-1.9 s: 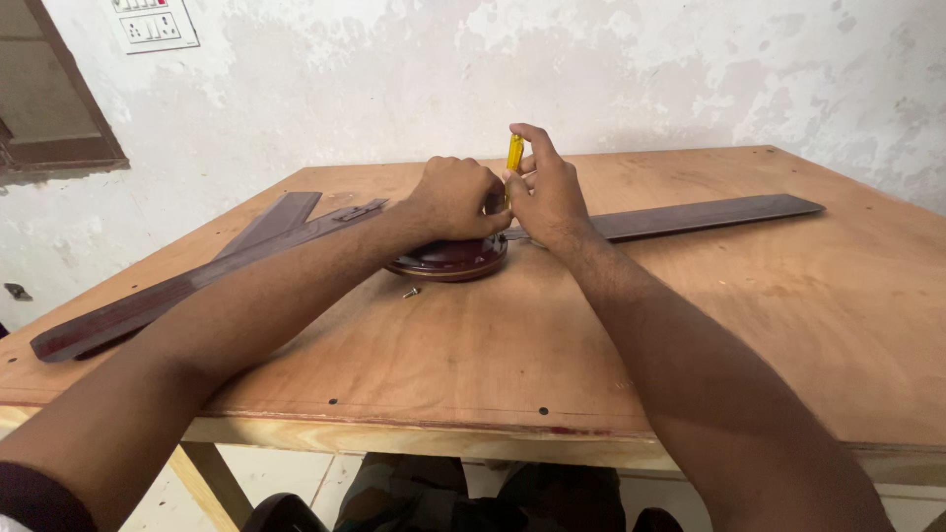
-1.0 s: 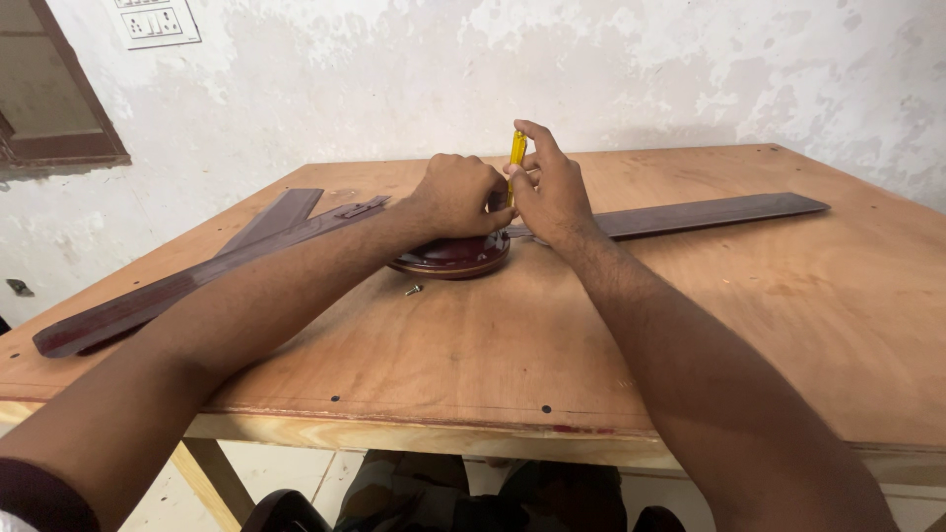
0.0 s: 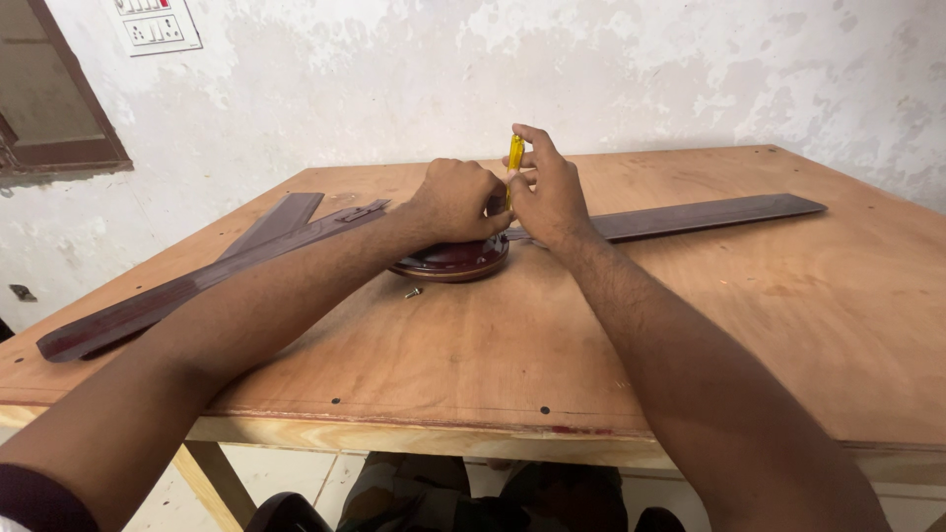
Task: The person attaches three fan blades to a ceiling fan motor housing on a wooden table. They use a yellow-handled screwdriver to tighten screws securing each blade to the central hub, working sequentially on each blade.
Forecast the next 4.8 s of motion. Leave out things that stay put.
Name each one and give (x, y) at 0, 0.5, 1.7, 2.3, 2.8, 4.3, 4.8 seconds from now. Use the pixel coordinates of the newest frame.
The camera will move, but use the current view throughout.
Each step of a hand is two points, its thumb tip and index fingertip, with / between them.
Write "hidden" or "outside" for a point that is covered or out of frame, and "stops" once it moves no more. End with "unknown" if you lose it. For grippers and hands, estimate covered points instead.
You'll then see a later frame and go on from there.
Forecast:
yellow-handled screwdriver: (514, 163) (516, 163) (534, 173) (506, 148) (480, 173) (471, 159) (479, 151)
maroon fan motor housing with attached blade: (449, 253) (451, 252) (440, 242) (440, 242) (435, 241) (467, 248) (473, 239)
left hand: (506, 220)/(484, 218) (506, 219)/(489, 220) (451, 181)/(448, 173) (344, 229)/(340, 214) (377, 265)/(392, 216) (442, 295)/(430, 232) (467, 296)/(431, 230)
right hand: (516, 174)/(515, 126) (514, 171)/(522, 132) (520, 169)/(547, 135) (503, 181)/(494, 177) (435, 204)/(465, 194) (457, 197)/(474, 188) (461, 186)/(474, 172)

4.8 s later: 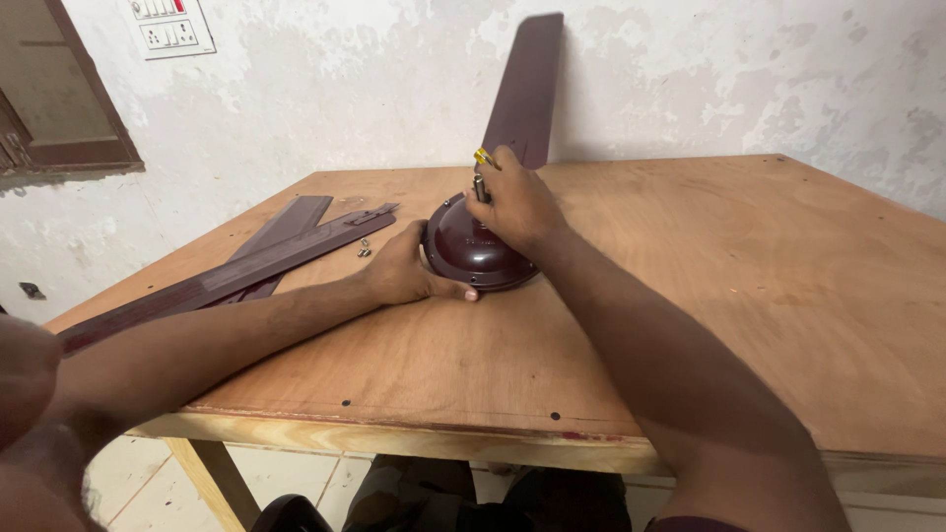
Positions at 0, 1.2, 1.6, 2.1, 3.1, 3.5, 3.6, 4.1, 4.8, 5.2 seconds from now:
yellow-handled screwdriver: (485, 158) (416, 271) (415, 282) (455, 214) (440, 222) (434, 224) (431, 227) (435, 242) (429, 251) (428, 257)
maroon fan motor housing with attached blade: (479, 245) (488, 228) (488, 228) (492, 234) (498, 228) stops
maroon fan blade: (229, 278) (233, 266) (227, 262) (224, 247) (255, 275) (232, 270) (228, 275) (255, 271) (241, 274) (235, 264)
left hand: (473, 301)/(437, 237) (345, 241)/(307, 222) (341, 252)/(312, 211) (333, 187)/(328, 206) (361, 228)/(333, 223) (358, 231)/(331, 238) (358, 241)/(340, 246) (364, 243)/(345, 251) stops
right hand: (467, 193)/(480, 179) (421, 285)/(420, 272) (423, 289)/(423, 282) (446, 221)/(452, 206) (439, 230)/(438, 224) (436, 229)/(431, 223) (436, 230)/(429, 228) (440, 249)/(439, 243) (440, 254)/(440, 249) (438, 262)/(445, 256)

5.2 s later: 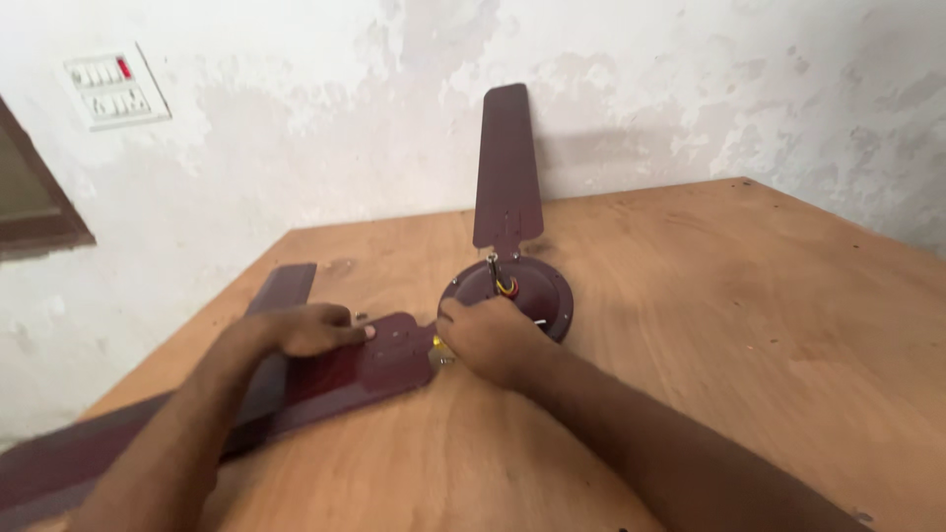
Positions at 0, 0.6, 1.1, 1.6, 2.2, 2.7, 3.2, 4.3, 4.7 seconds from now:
maroon fan blade: (244, 402) (226, 409) (234, 410) (231, 406) (222, 406) (220, 409) (228, 415) (228, 419) (222, 425)
left hand: (371, 333)/(348, 329) (419, 343)/(428, 325) (427, 364)/(435, 331) (426, 357)/(428, 332) (430, 355)/(423, 338) (431, 356)/(425, 340) (428, 358)/(426, 336) (423, 358)/(420, 338) (419, 360)/(414, 337)

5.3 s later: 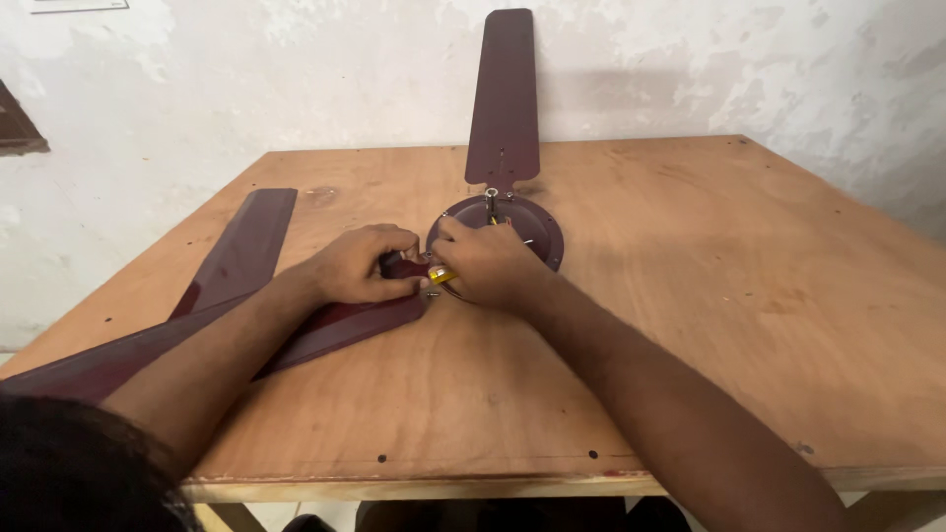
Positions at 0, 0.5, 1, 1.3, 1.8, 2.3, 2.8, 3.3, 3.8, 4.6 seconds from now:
yellow-handled screwdriver: (440, 273) (441, 265) (425, 204) (423, 218) (427, 210) (420, 215) (424, 205) (412, 221) (406, 214) (405, 212)
maroon fan blade: (207, 334) (210, 335) (193, 354) (184, 346) (213, 327) (199, 342) (230, 318) (242, 316) (204, 312) (189, 306)
left hand: (411, 288)/(407, 266) (415, 289)/(411, 268) (407, 281)/(411, 266) (408, 279)/(419, 249) (405, 270)/(418, 249) (403, 270)/(414, 254) (410, 260)/(415, 247) (412, 266)/(418, 257) (413, 263)/(413, 249) (401, 257)/(404, 243)
right hand: (435, 278)/(446, 260) (433, 276)/(440, 262) (426, 217)/(420, 184) (420, 225)/(420, 199) (417, 217)/(416, 193) (414, 219)/(409, 185) (416, 213)/(410, 186) (409, 234)/(397, 188) (405, 228)/(400, 193) (397, 224)/(396, 183)

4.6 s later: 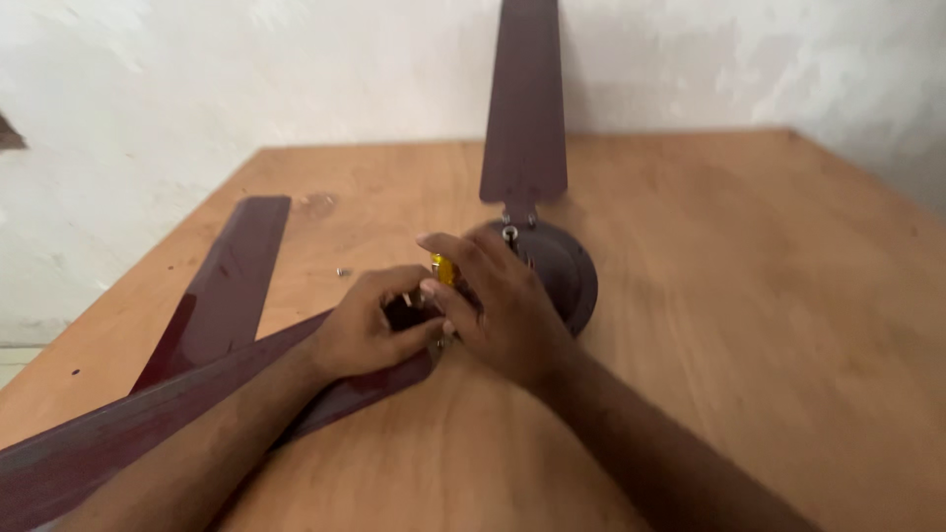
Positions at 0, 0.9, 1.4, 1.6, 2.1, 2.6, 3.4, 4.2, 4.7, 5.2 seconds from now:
yellow-handled screwdriver: (445, 275) (446, 244) (449, 261) (444, 265) (447, 272) (454, 269) (452, 274) (446, 271) stops
maroon fan blade: (207, 399) (174, 409) (164, 427) (153, 424) (159, 429) (147, 431) (147, 433) (155, 417) (176, 409) (186, 402)
left hand: (439, 318)/(442, 301) (447, 294)/(450, 290) (447, 309)/(463, 299) (446, 309)/(456, 299) (447, 316)/(454, 300) (439, 318)/(450, 299) (452, 322)/(453, 310) (447, 314)/(446, 297) (447, 313)/(441, 303) (447, 311)/(448, 305)
right hand: (436, 289)/(434, 242) (440, 256)/(443, 212) (441, 275)/(439, 228) (442, 277)/(433, 228) (448, 283)/(425, 238) (458, 278)/(437, 240) (439, 285)/(448, 246) (448, 284)/(431, 237) (441, 281)/(431, 233) (442, 281)/(441, 236)

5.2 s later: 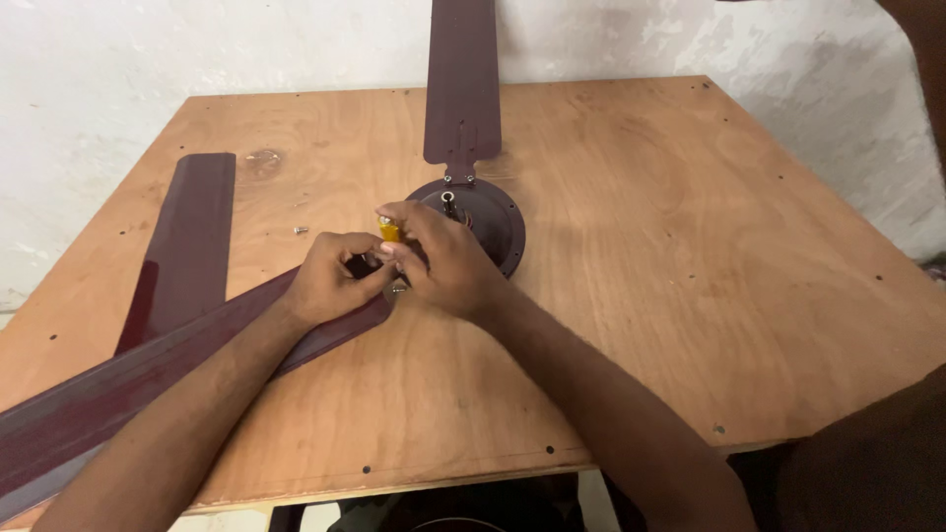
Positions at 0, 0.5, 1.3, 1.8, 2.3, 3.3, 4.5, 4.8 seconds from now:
yellow-handled screwdriver: (392, 235) (389, 231) (386, 234) (395, 231) (487, 286) (432, 267) (440, 268) (460, 256)
maroon fan blade: (170, 364) (191, 360) (183, 370) (194, 361) (185, 376) (173, 401) (154, 383) (151, 390)
left hand: (393, 268)/(393, 263) (389, 266)/(397, 257) (393, 266)/(399, 266) (390, 270)/(402, 264) (355, 240)/(368, 232) (371, 253)/(357, 265) stops
right hand: (388, 247)/(385, 210) (383, 243)/(389, 208) (396, 233)/(373, 202) (398, 242)/(387, 206) (408, 316)/(415, 309) (408, 265)/(405, 258) (408, 270)/(398, 261) (402, 272)/(401, 262)

